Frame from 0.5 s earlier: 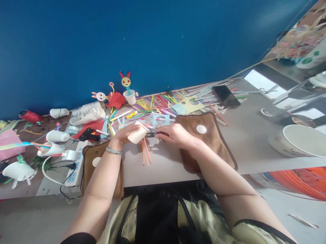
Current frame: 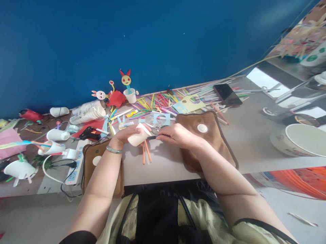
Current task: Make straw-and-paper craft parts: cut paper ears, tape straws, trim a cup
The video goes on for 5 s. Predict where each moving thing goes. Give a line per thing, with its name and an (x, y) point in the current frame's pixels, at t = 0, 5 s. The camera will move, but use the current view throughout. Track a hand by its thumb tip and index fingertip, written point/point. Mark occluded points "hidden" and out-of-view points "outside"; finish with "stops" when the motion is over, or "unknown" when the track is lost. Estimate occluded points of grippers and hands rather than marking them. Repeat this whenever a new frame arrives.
small dark craft snips: (156, 137) (161, 127)
right hand: (157, 137)/(159, 139) (157, 129)/(162, 130)

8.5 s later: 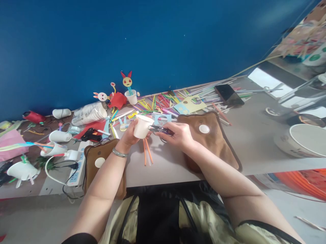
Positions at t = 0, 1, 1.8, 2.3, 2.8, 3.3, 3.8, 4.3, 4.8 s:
white paper cup: (143, 127) (143, 129) (146, 128) (148, 126) (148, 127) stops
right hand: (156, 134)/(163, 131) (157, 134)/(166, 134) (159, 129)/(165, 130) (160, 129)/(166, 130) (161, 130)/(168, 131) (161, 131)/(167, 132) (160, 129)/(167, 132) (160, 130)/(167, 133) (161, 131)/(169, 129)

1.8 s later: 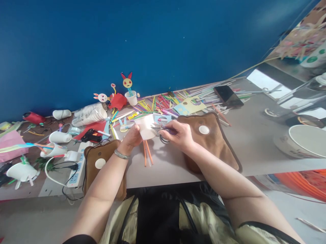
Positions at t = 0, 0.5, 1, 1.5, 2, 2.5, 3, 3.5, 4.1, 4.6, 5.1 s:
white paper cup: (146, 128) (148, 127) (148, 128) (146, 131) (149, 131) (149, 130) (148, 130) (147, 132) (147, 135) (147, 138) (147, 141)
right hand: (159, 130)/(165, 131) (160, 130)/(166, 131) (161, 130)/(168, 132) (161, 132)/(167, 132) (160, 130)/(167, 133) (160, 131)/(167, 134) (161, 132)/(169, 130) (160, 132)/(169, 130) (161, 133)/(168, 131) (160, 135)/(168, 133) (161, 138)/(168, 135)

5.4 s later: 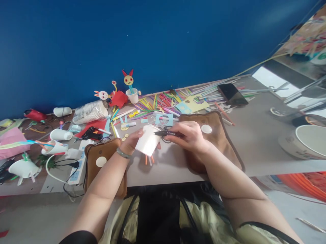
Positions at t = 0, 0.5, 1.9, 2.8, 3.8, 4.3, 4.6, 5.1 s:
white paper cup: (148, 140) (148, 141) (147, 140) (147, 141) (147, 137) (150, 130) (150, 127) (150, 122)
small dark craft snips: (166, 134) (166, 134) (165, 133) (165, 134) (163, 132) (170, 125) (167, 128) (167, 126)
left hand: (144, 130)/(160, 133) (145, 131)/(161, 133) (144, 130)/(160, 131) (144, 130)/(161, 132) (144, 128)/(157, 127) (144, 130)/(152, 119) (148, 137)/(152, 118) (153, 132)/(150, 113)
right hand: (164, 138)/(170, 135) (166, 138)/(173, 135) (164, 138)/(171, 135) (163, 137)/(170, 136) (164, 134)/(169, 135) (170, 124)/(177, 128) (164, 131)/(171, 131) (163, 129)/(171, 130)

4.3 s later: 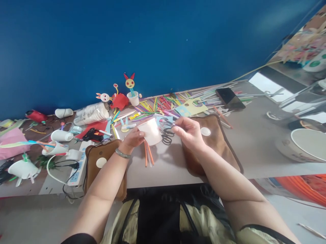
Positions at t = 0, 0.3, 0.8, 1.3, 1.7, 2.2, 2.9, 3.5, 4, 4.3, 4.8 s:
white paper cup: (150, 131) (150, 129) (151, 124) (150, 123) (148, 123) (149, 123) stops
left hand: (144, 131)/(153, 121) (149, 138)/(153, 120) (154, 134)/(151, 115) (155, 132)/(147, 116) (154, 131)/(144, 115) (157, 133)/(145, 117) (158, 133)/(145, 119) (157, 135)/(143, 120) (158, 135)/(143, 120) (158, 134)/(142, 121) (160, 136)/(144, 121)
right hand: (171, 126)/(177, 130) (165, 132)/(171, 133) (164, 131)/(171, 132) (165, 129)/(172, 131) (165, 129)/(173, 131) (165, 129)/(172, 130) (165, 129)/(172, 132) (165, 129)/(172, 132) (164, 130)/(171, 132) (164, 130)/(171, 133) (164, 131)/(172, 135)

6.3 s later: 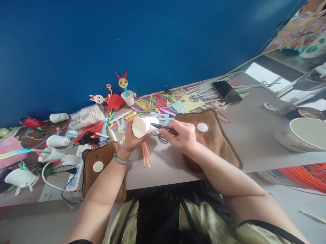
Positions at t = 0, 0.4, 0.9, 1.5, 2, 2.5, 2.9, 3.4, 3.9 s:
white paper cup: (144, 126) (147, 128) (147, 131) (148, 131) (148, 134) (148, 136) (148, 138) (147, 141) hidden
small dark craft snips: (162, 127) (163, 128) (163, 130) (163, 130) (163, 131) (163, 132) (162, 132) (161, 135) (164, 124)
left hand: (152, 136)/(139, 118) (148, 138)/(141, 119) (145, 141)/(145, 121) (147, 142)/(147, 122) (143, 143)/(148, 123) (141, 145)/(150, 126) (141, 145)/(150, 127) (139, 147)/(150, 130) unknown
right hand: (159, 129)/(167, 132) (159, 131)/(168, 133) (159, 132)/(167, 132) (158, 132)/(167, 134) (158, 134)/(167, 134) (158, 135)/(167, 136) (157, 135)/(167, 134) (157, 138)/(165, 136) (161, 128)/(165, 127)

